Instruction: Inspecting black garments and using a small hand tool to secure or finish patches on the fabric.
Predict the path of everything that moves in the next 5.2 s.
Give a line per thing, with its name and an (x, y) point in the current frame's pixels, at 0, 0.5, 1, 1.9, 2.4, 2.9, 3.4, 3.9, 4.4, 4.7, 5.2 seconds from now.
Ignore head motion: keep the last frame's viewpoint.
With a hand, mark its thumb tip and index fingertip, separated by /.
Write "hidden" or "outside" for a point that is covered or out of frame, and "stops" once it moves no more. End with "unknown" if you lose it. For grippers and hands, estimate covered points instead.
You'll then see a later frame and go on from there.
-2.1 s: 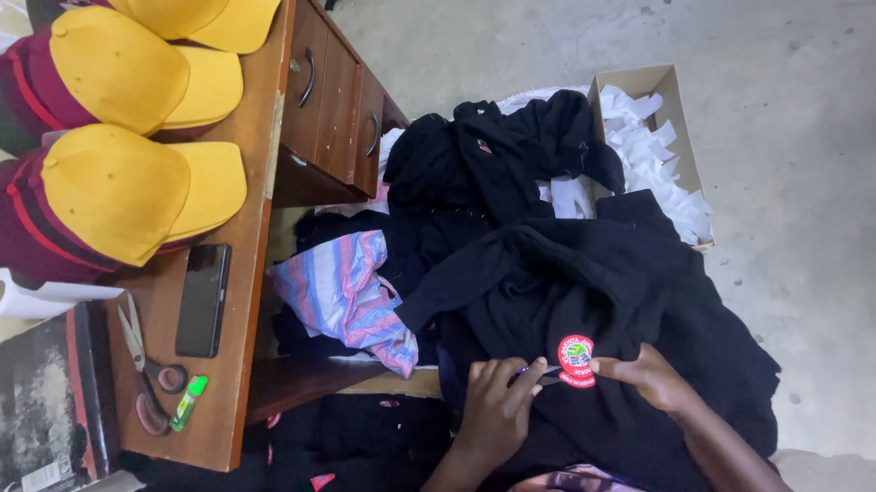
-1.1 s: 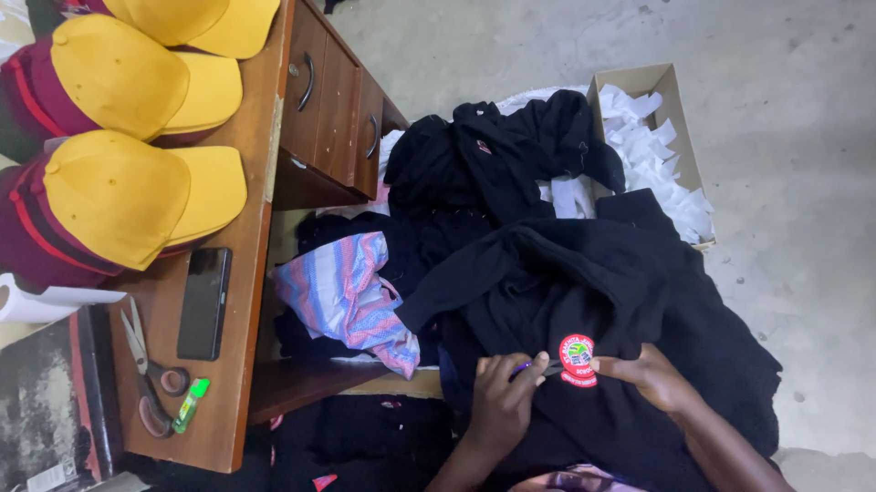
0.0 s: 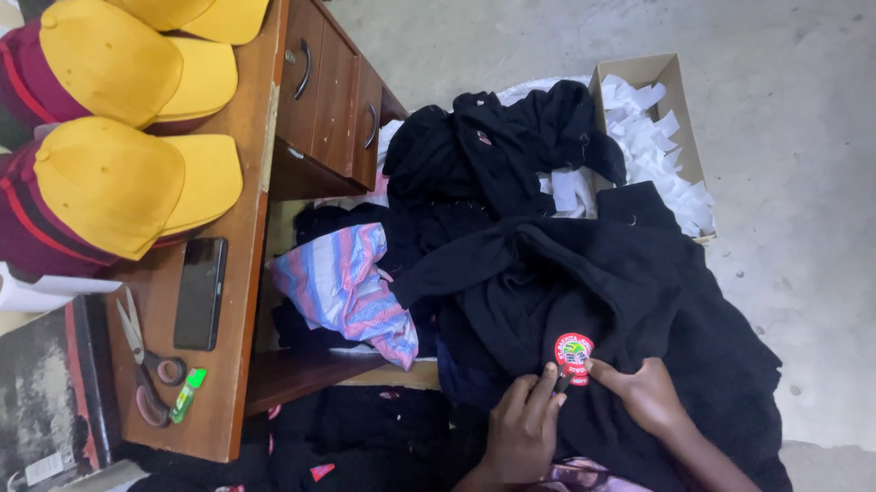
left hand: (559, 397)/(552, 366) (554, 398)/(560, 370) (548, 392)/(541, 366) (559, 396)/(565, 369) (567, 391)/(573, 365) (560, 389)/(567, 364) (555, 379)/(572, 367) (558, 381)/(565, 362) (563, 379)/(565, 358) (563, 378)/(567, 354) (571, 391)/(573, 361)
right hand: (586, 364)/(588, 364) (590, 367)/(590, 357) (590, 369)/(581, 352) (604, 370)/(599, 351) (602, 369)/(598, 354) (600, 369)/(603, 347) (603, 374)/(587, 360) (601, 373)/(592, 352) (601, 373)/(596, 348) (603, 369)/(601, 349) (601, 368)/(603, 351)

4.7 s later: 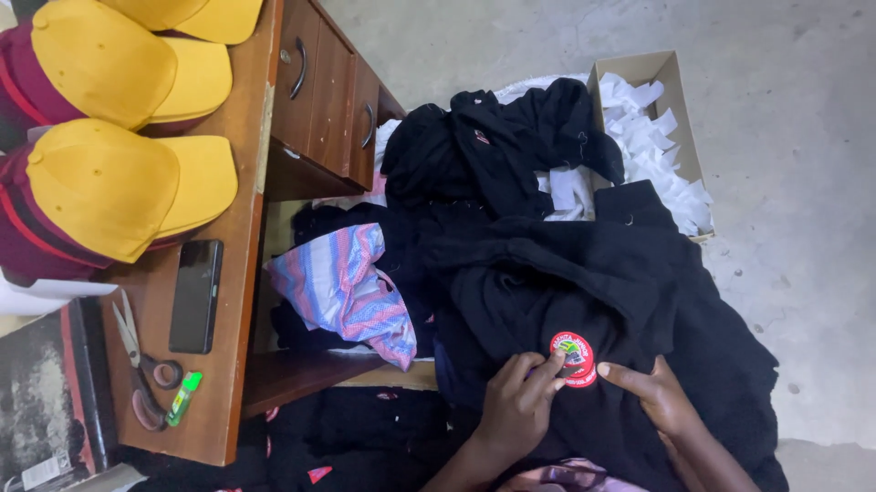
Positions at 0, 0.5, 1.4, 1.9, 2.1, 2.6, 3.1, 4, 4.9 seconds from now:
small purple thread snips: (554, 372) (552, 375) (558, 373) (516, 327) (501, 309) (482, 349) (526, 369) (504, 376) (551, 381)
left hand: (559, 377)/(562, 353) (566, 389)/(568, 360) (564, 388)/(573, 362) (608, 455)/(631, 448) (494, 319)/(492, 276) (492, 328)/(512, 324) (541, 373)/(525, 329) (546, 376)/(532, 378) (566, 391)/(541, 336)
right hand: (598, 368)/(597, 347) (597, 367)/(599, 349) (602, 368)/(604, 337) (601, 376)/(602, 362) (632, 373)/(626, 372) (632, 377)/(620, 373) (610, 388)/(599, 376) (598, 360)/(600, 307) (585, 359)/(571, 358)

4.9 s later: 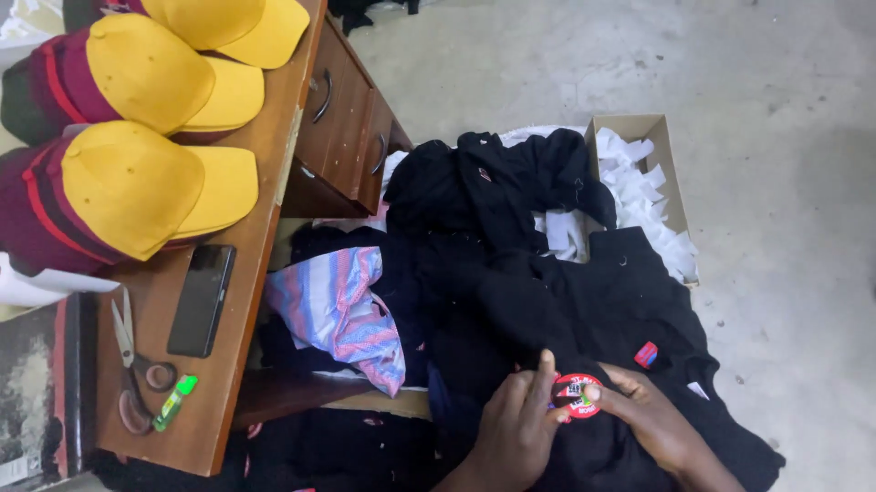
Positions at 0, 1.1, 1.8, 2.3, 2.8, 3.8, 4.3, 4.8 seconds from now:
left hand: (569, 412)/(547, 358) (554, 412)/(550, 399) (550, 406)/(549, 394) (555, 410)/(551, 396) (559, 414)/(555, 401) (558, 410)/(554, 398) (564, 417)/(562, 400) (560, 412)/(557, 393)
right hand: (584, 387)/(571, 386) (586, 377)/(612, 391) (584, 381)/(599, 390) (586, 381)/(612, 394) stops

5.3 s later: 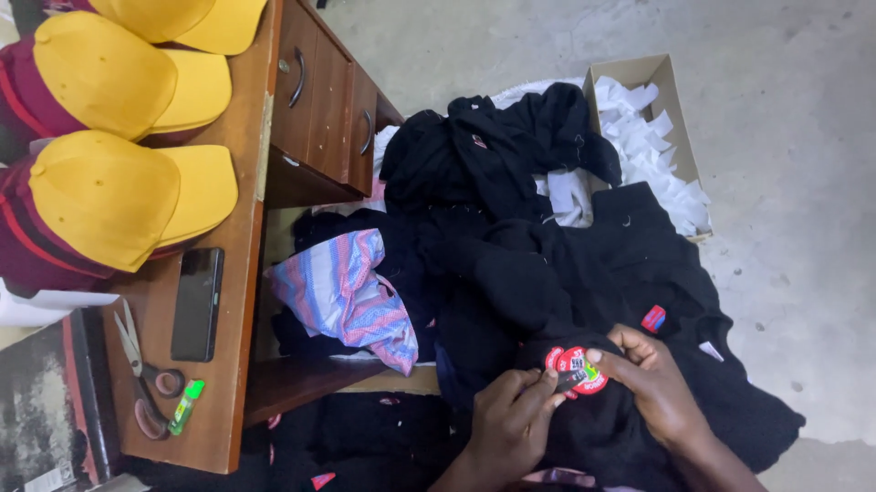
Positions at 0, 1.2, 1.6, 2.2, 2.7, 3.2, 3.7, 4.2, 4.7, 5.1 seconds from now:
left hand: (561, 393)/(556, 371) (562, 395)/(559, 373) (561, 396)/(561, 372) (557, 394)/(560, 369) (565, 385)/(565, 372) (561, 386)/(556, 370) (559, 383)/(559, 371) (572, 487)/(595, 483) (570, 468)/(608, 476) (599, 396)/(560, 323)
right hand: (590, 354)/(616, 367) (590, 353)/(620, 367) (592, 351)/(619, 367) (593, 351)/(617, 365) (592, 351)/(614, 350) (590, 353)/(622, 365) (594, 351)/(618, 363) (615, 335)/(625, 363) (618, 330)/(598, 320) (599, 340)/(607, 360)

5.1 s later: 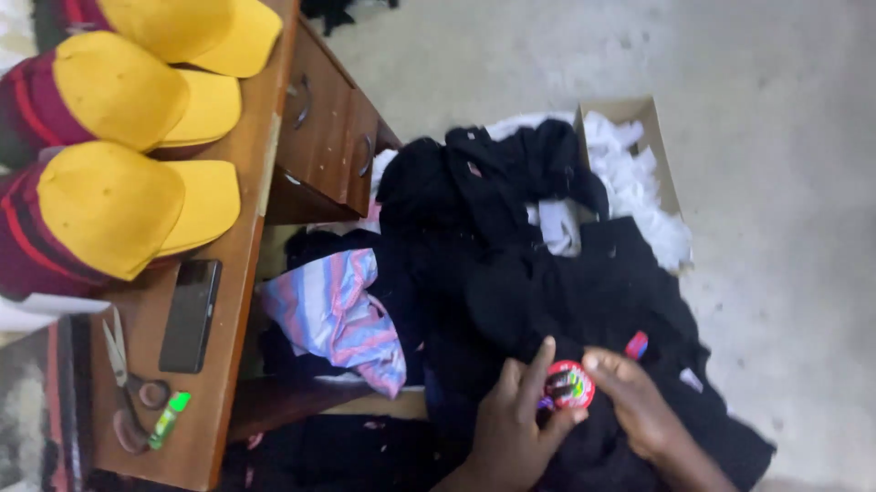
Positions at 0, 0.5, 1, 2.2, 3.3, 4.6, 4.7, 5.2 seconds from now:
left hand: (585, 413)/(548, 341) (561, 399)/(555, 364) (561, 399)/(559, 367) (560, 412)/(561, 382) (556, 408)/(559, 392) (561, 423)/(571, 397) stops
right hand: (585, 359)/(593, 380) (587, 354)/(594, 364) (585, 360)/(595, 370) (590, 355)/(594, 370) (580, 366)/(570, 370) (572, 377)/(599, 401) stops

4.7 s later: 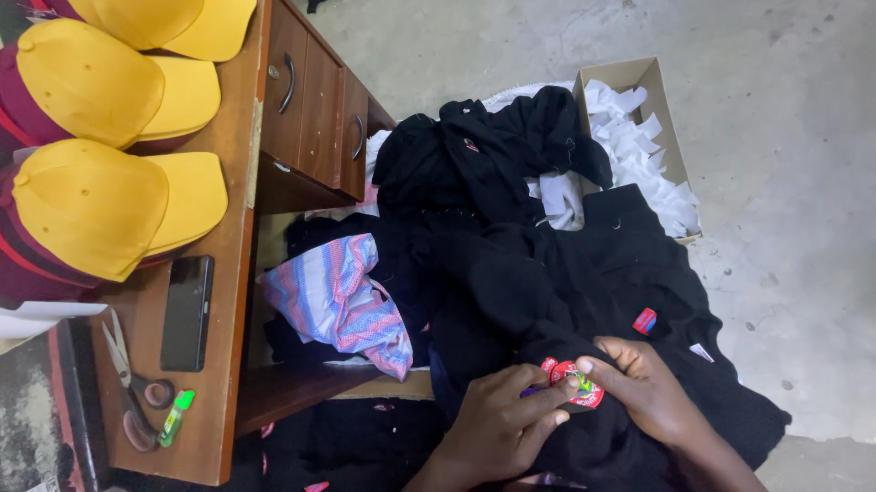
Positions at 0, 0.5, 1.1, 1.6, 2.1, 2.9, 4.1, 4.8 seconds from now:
small purple thread snips: (542, 388) (547, 385) (547, 390) (551, 390) (526, 365) (520, 410) (534, 404) (544, 408)
left hand: (564, 411)/(577, 385) (565, 410)/(578, 386) (571, 402)/(575, 382) (565, 394)/(581, 381) (532, 371)/(538, 340) (539, 421)/(540, 388) (538, 420)/(541, 385) (543, 418)/(546, 384)
right hand: (578, 361)/(603, 386) (578, 359)/(601, 387) (577, 360)/(596, 387) (590, 344)/(613, 370) (568, 386)/(553, 366) (596, 373)/(581, 352) (600, 367)/(584, 348) (601, 366)/(586, 344)

